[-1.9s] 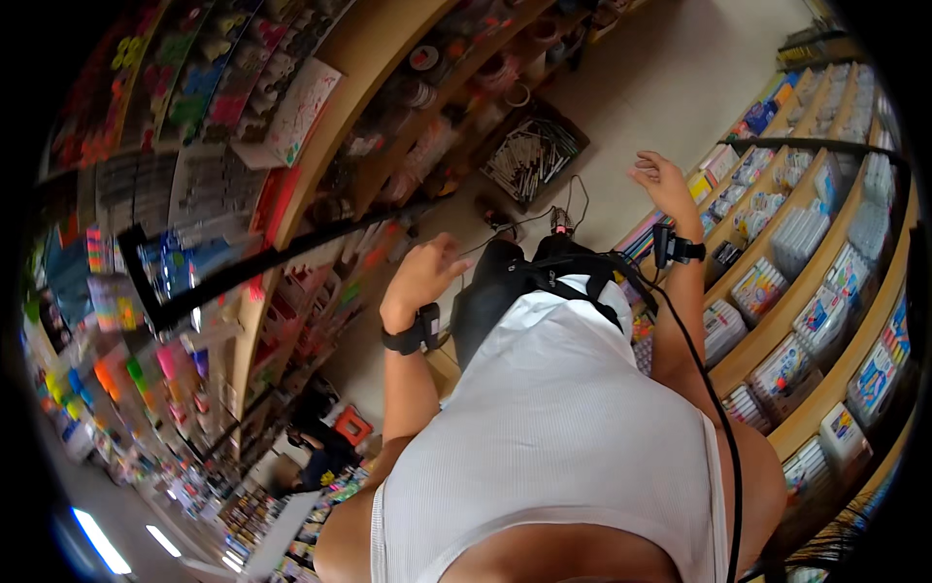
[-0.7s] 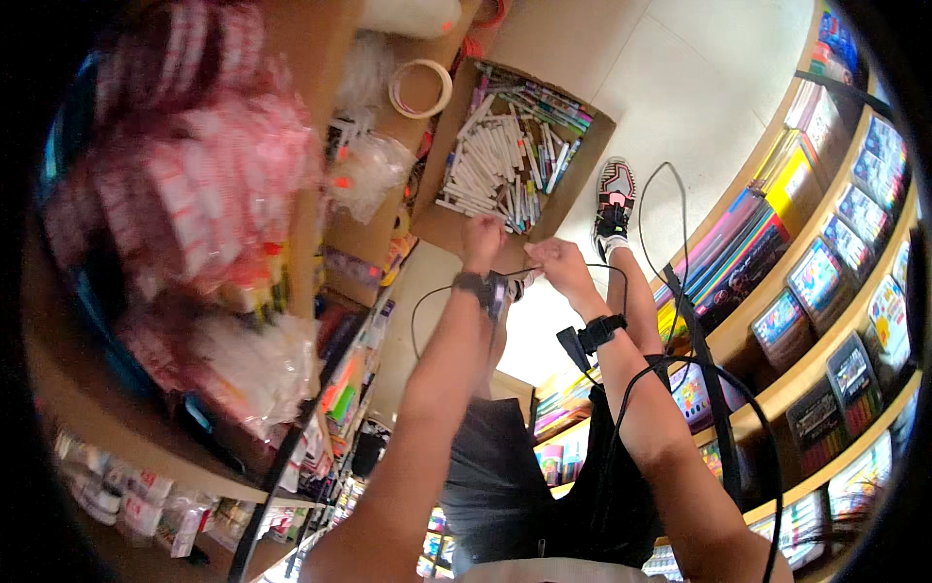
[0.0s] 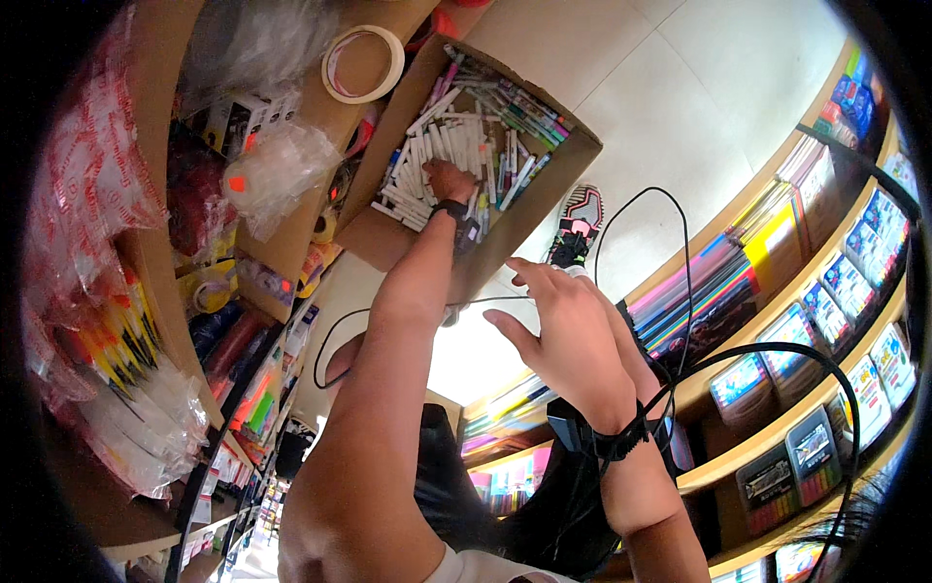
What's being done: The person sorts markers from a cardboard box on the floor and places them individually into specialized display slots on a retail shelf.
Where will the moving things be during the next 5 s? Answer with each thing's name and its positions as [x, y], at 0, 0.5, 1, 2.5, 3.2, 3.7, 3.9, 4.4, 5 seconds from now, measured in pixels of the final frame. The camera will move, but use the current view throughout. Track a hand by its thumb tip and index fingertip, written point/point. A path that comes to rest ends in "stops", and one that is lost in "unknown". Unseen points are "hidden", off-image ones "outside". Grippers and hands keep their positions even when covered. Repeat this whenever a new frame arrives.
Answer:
bunch of white markers: [446, 172] [447, 172] [434, 275] hidden hidden hidden hidden hidden hidden
left hand: [464, 174]/[432, 159] [465, 182]/[449, 187] [434, 319]/[429, 314] unknown
right hand: [496, 315]/[521, 265] [504, 311]/[518, 257] [520, 348]/[540, 312] unknown

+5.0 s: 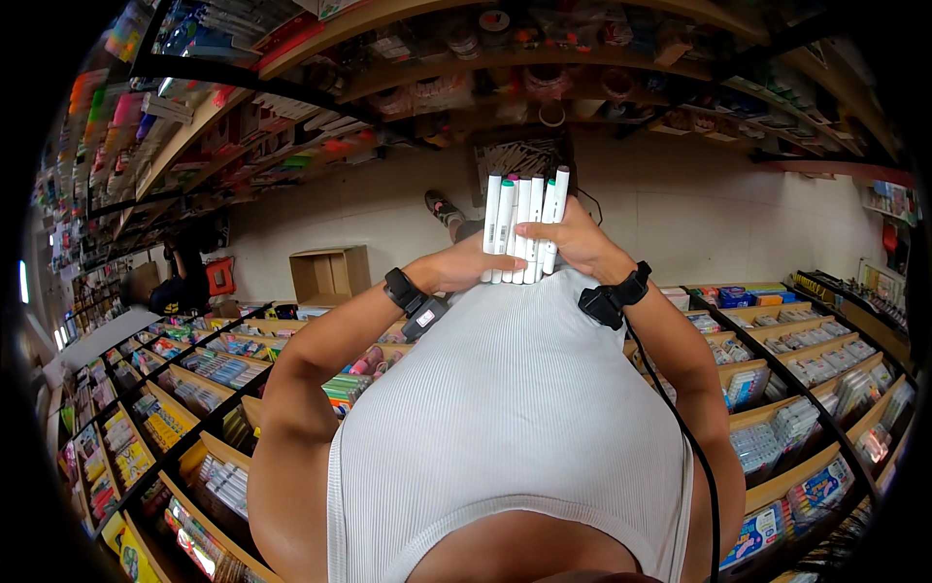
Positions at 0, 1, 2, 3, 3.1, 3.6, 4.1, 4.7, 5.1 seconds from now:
bunch of white markers: [520, 227] [518, 224] [519, 229] [507, 215] [506, 209] [254, 38] [342, 113] [505, 62] [503, 123]
white marker with green cap: [546, 219] hidden [550, 225] [582, 210] [587, 205] [620, 193] [632, 194] [625, 194] [615, 178]
white marker with blue-gray cap: hidden hidden hidden hidden hidden [289, 1] [396, 33] hidden hidden
left hand: [526, 266]/[534, 241] [534, 274]/[539, 248] [528, 273]/[533, 240] [526, 256]/[517, 249] [529, 257]/[507, 244] outside outside [543, 94]/[530, 65] [546, 160]/[532, 170]
right hand: [518, 227]/[512, 210] [509, 223]/[510, 208] [524, 226]/[518, 212] [561, 192]/[553, 183] [569, 187]/[560, 179] [610, 165]/[605, 161] [631, 163]/[625, 160] [604, 160]/[612, 173] [583, 154]/[600, 173]

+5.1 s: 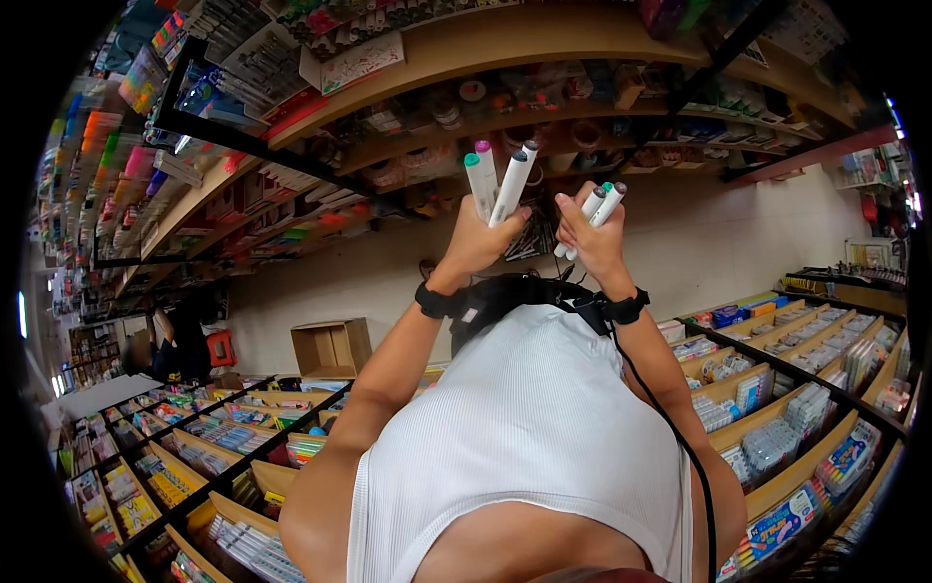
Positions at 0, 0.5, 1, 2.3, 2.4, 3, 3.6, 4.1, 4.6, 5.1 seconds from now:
bunch of white markers: [488, 182] [509, 190] [526, 203] [577, 235] [575, 234] [504, 201] [373, 203] [364, 190] [362, 183] [337, 181]
white marker with green cap: [588, 216] [590, 206] [590, 208] [584, 191] [584, 189] [547, 186] [402, 71] outside stops
white marker with dark brown cap: hidden hidden hidden hidden hidden hidden hidden [389, 180] [384, 174] [358, 172]
white marker with dark gray cap: hidden hidden hidden hidden hidden hidden [382, 195] [374, 182] [372, 172] [346, 170]
white marker with blue-gray cap: hidden hidden hidden hidden hidden hidden hidden [371, 199] [368, 189] [344, 187]
left hand: [527, 210]/[517, 221] [546, 228]/[548, 217] [559, 242]/[556, 230] [556, 248]/[557, 230] [556, 251]/[558, 230] [532, 236]/[530, 230] [400, 220]/[403, 224] [374, 215]/[380, 217] [367, 211]/[370, 212] [344, 209]/[352, 206]
right hand: [558, 200]/[575, 214] [544, 207]/[572, 202] [534, 212]/[564, 205] [597, 167]/[579, 182] [593, 167]/[576, 183] [553, 174]/[552, 188] [397, 70]/[402, 57] outside outside outside

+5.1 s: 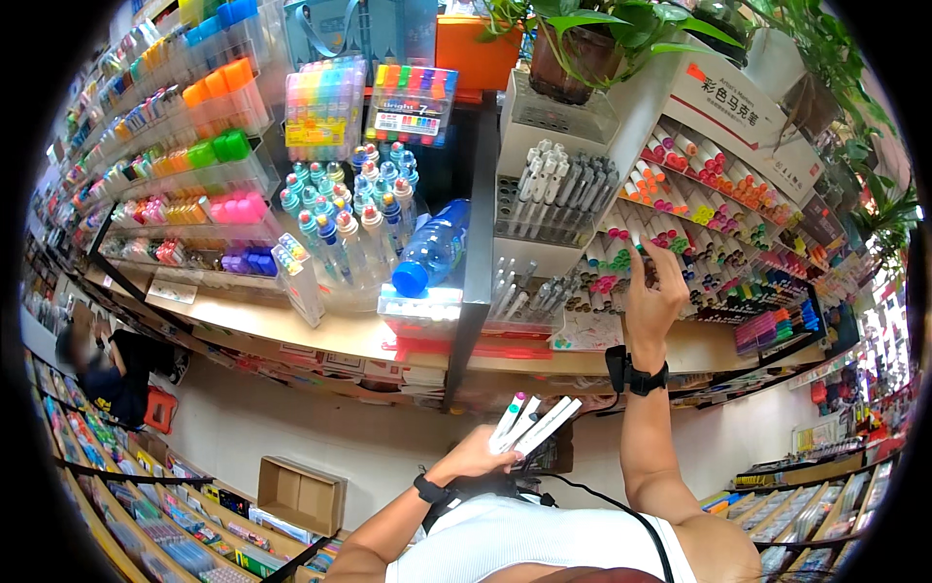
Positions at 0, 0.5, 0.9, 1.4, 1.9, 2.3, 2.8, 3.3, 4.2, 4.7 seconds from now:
bunch of white markers: [511, 421] [502, 414] [480, 407] [477, 412] [463, 416] [461, 419] [462, 418] [463, 422] stops
white marker with gray cap: [550, 426] [547, 418] [546, 397] [593, 389] [669, 251] [649, 230] [639, 220] hidden hidden hidden
white marker with dark brown cap: [542, 424] [539, 414] [536, 390] [539, 399] [522, 406] [519, 409] [520, 409] [525, 407] [660, 238] [642, 220]
white marker with dark gray cap: [526, 415] [520, 406] [505, 388] [502, 394] [485, 396] [484, 399] stops
white marker with blue-gray cap: [520, 431] [513, 425] [497, 417] [492, 423] [479, 426] [478, 427] [478, 427] stops
left hand: [522, 455]/[520, 450] [517, 449]/[514, 443] [517, 434]/[511, 427] [516, 433]/[508, 432] [503, 442]/[498, 443] [500, 445]/[497, 446] [500, 444]/[495, 447] [507, 442]/[504, 441] [506, 448]/[500, 449] [504, 451]/[498, 453]
right hand: [640, 249]/[645, 241] [643, 242]/[646, 241] [579, 374]/[580, 355] [628, 366]/[630, 360] [687, 286]/[702, 276] [652, 252]/[659, 236] [645, 231]/[651, 221] [549, 400]/[539, 377] [673, 266]/[677, 253] [644, 228]/[644, 215]

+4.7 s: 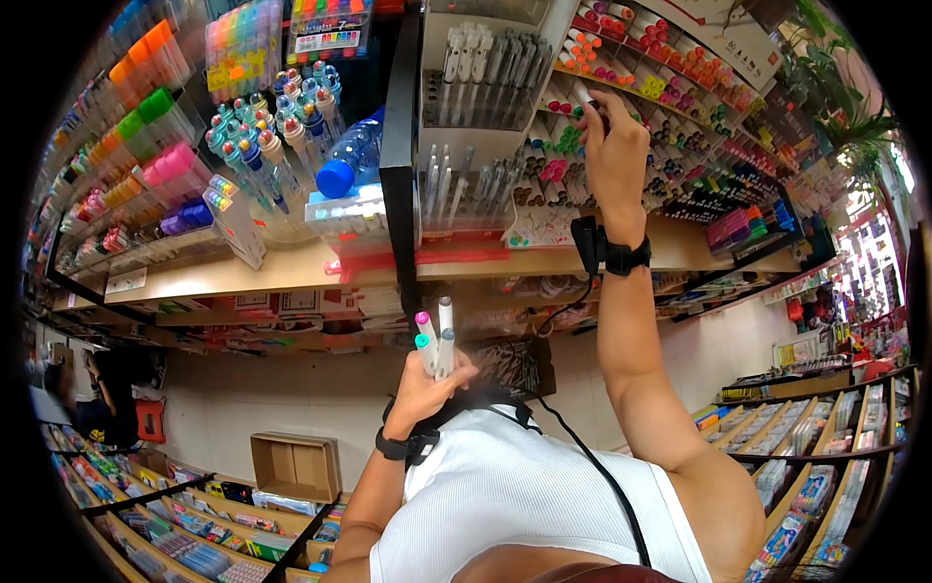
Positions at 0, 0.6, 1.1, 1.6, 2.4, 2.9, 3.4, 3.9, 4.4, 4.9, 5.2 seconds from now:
bunch of white markers: [430, 344] [444, 345] [456, 343] [472, 343] [444, 341] [445, 336] [452, 338] [444, 336] [435, 333] stops
white marker with dark gray cap: [446, 319] [461, 322] [479, 331] [658, 149] [600, 106] hidden hidden hidden hidden hidden hidden
white marker with blue-gray cap: [446, 353] [459, 354] [474, 351] [488, 352] [463, 346] [463, 341] [550, 246] [647, 119] [639, 120] [630, 117] [623, 117]
left hand: [473, 368]/[467, 372] [483, 371]/[477, 372] [493, 375]/[476, 375] [503, 377]/[493, 373] [481, 368]/[470, 368] [484, 367]/[471, 366] [480, 364]/[469, 366] [470, 355]/[461, 364] [464, 352]/[455, 362] stops
right hand: [588, 106]/[588, 95] [581, 105]/[590, 88] [493, 323]/[479, 306] [691, 178]/[695, 162] [602, 111]/[605, 97] [509, 252]/[506, 219] [589, 226]/[582, 216] [671, 127]/[679, 121] [661, 137]/[671, 130] [641, 132]/[652, 124] [634, 130]/[643, 123]

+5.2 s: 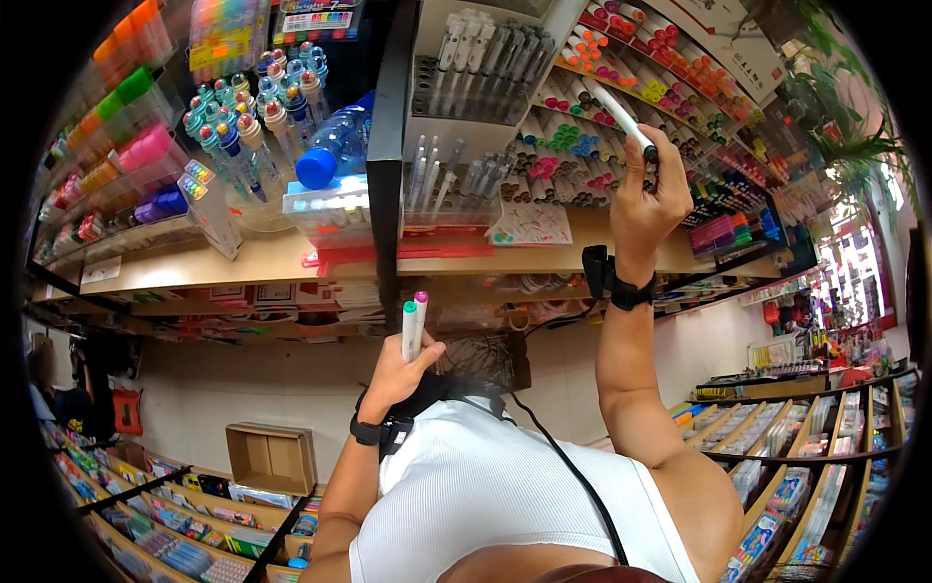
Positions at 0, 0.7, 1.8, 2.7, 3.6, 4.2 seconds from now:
white marker with blue-gray cap: [623, 120] [669, 147] [606, 105] [604, 112] stops
right hand: [633, 134]/[643, 126] [697, 171]/[706, 168] [594, 103]/[606, 86] [592, 111]/[596, 90] stops

